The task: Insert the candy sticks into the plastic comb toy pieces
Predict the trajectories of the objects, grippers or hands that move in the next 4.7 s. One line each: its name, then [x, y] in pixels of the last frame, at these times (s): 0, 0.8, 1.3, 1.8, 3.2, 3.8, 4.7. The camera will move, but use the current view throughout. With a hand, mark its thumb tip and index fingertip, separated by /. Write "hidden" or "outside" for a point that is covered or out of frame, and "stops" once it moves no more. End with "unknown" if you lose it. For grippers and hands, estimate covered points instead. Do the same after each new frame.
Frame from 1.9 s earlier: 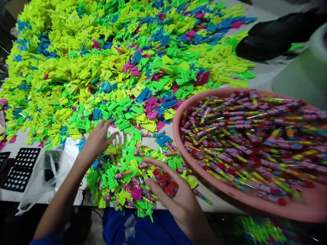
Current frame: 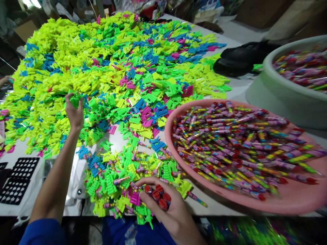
bunch of red-capped candy sticks: [158, 195] [156, 204] [168, 204] [167, 214] [168, 211] [163, 213] [163, 225]
blue plastic comb toy: hidden [136, 194] [141, 198] [140, 195] [130, 213] [127, 215] [123, 220]
green plastic comb toy: [75, 100] [113, 186] [122, 202] [123, 210] hidden hidden hidden
left hand: [81, 96]/[75, 93] [114, 181]/[104, 173] [121, 191]/[120, 185] [118, 194]/[119, 190] [139, 216]/[130, 227] [138, 215]/[131, 226] [129, 219]/[129, 232]
right hand: [139, 189]/[134, 190] [134, 195]/[135, 184] [143, 192]/[144, 197] [138, 202]/[143, 201] [141, 214]/[143, 211] [135, 218]/[140, 217] [130, 222]/[134, 223]

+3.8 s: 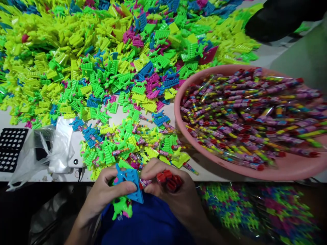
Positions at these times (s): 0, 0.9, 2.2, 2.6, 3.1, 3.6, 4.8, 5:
bunch of red-capped candy sticks: [170, 180] [171, 193] [157, 204] [154, 203] [148, 187] [146, 188] [164, 164] [167, 172]
blue plastic comb toy: [129, 182] [126, 189] [123, 181] [122, 180] [118, 177] [115, 179] [104, 136] [104, 136]
green plastic comb toy: [122, 208] [122, 215] [120, 208] [118, 209] [115, 205] [113, 206] [115, 192] [117, 190]
left hand: [140, 182]/[130, 191] [130, 187]/[127, 195] [128, 173]/[126, 185] [127, 174]/[123, 186] [121, 171]/[123, 181] [118, 171]/[119, 179] [122, 167]/[119, 160] [125, 167]/[126, 164]
right hand: [138, 186]/[142, 184] [132, 190]/[138, 191] [145, 190]/[131, 182] [144, 194]/[128, 183] [130, 181]/[117, 164] [125, 181]/[112, 165] [139, 164]/[142, 155] [141, 172]/[141, 167]

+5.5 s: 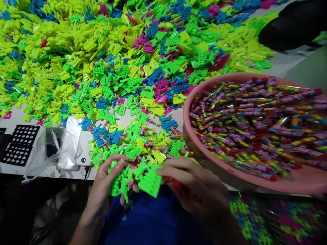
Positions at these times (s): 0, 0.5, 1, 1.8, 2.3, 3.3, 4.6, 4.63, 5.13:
bunch of red-capped candy sticks: [180, 188] [180, 182] [172, 180] [174, 181] [173, 185] [152, 153] [191, 170] [192, 172] [186, 194]
green plastic comb toy: [149, 180] [133, 174] [135, 183] [130, 178] [127, 176] [114, 152] hidden hidden hidden
green plastic comb toy: hidden hidden hidden hidden hidden [99, 166] [141, 178] [141, 178] [143, 181]
green plastic comb toy: [122, 184] [128, 193] [131, 204] [130, 202] [128, 200] [97, 177] [132, 217] [134, 218] [137, 222]
left hand: [126, 160]/[129, 162] [139, 169]/[129, 160] [144, 181]/[134, 166] [140, 177]/[126, 172] [135, 175]/[122, 169] [104, 152]/[98, 149] [144, 174]/[146, 177] [144, 175]/[146, 175] [153, 182]/[151, 193]
right hand: [166, 172]/[152, 172] [154, 178]/[146, 160] [149, 190]/[146, 186] [140, 178]/[143, 187] [141, 174]/[140, 184] [134, 147]/[131, 146] [154, 163]/[157, 170] [155, 163]/[157, 171] [157, 174]/[154, 177]

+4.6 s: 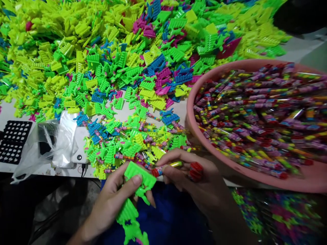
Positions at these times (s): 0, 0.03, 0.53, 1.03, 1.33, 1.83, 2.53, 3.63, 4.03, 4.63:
bunch of red-capped candy sticks: [195, 171] [197, 173] [190, 198] [182, 184] [176, 162] [162, 153] [162, 180] [170, 186] [162, 190] [152, 161]
green plastic comb toy: [139, 178] [140, 178] [141, 181] [137, 188] [138, 174] [110, 150] hidden hidden hidden hidden
green plastic comb toy: [130, 221] [131, 222] [135, 229] [121, 230] [123, 214] [103, 174] [123, 161] [134, 167] [131, 163] [130, 143]
left hand: [143, 175]/[145, 176] [143, 175]/[144, 174] [152, 182]/[150, 194] [151, 188]/[148, 201] [141, 169]/[140, 189] [98, 161]/[97, 152] [120, 161]/[105, 158] [129, 168]/[120, 153] [126, 165]/[117, 153] [92, 127]/[96, 122]
right hand: [154, 162]/[156, 170] [154, 163]/[157, 171] [157, 174]/[154, 177] [140, 173]/[146, 180] [142, 157]/[146, 164] [136, 148]/[135, 143] [140, 174]/[130, 161] [143, 174]/[139, 177] [141, 171]/[136, 171] [140, 153]/[138, 149]

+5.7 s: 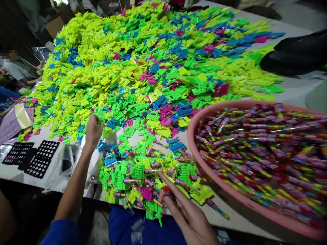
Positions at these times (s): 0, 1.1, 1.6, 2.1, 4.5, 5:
bunch of red-capped candy sticks: [166, 192] [165, 193] [164, 198] [162, 187] hidden hidden
green plastic comb toy: [97, 114] [144, 187] [140, 190] [142, 182] hidden hidden
left hand: [106, 119]/[102, 114] [144, 183]/[135, 181] [143, 189]/[133, 187] [135, 183]/[135, 174] unknown
right hand: [162, 196]/[156, 178] [167, 194]/[155, 187] [163, 196]/[151, 187] [163, 186]/[152, 184] [264, 133]/[264, 118] [245, 137]/[248, 127]

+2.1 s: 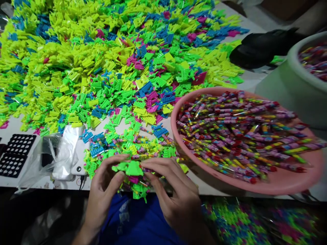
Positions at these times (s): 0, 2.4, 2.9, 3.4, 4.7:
handful of red-capped candy sticks: hidden hidden [229, 114] [251, 116] [218, 152]
right hand: [150, 169]/[140, 169] [227, 116]/[228, 103] [213, 121]/[216, 112] [230, 114]/[220, 113] unknown

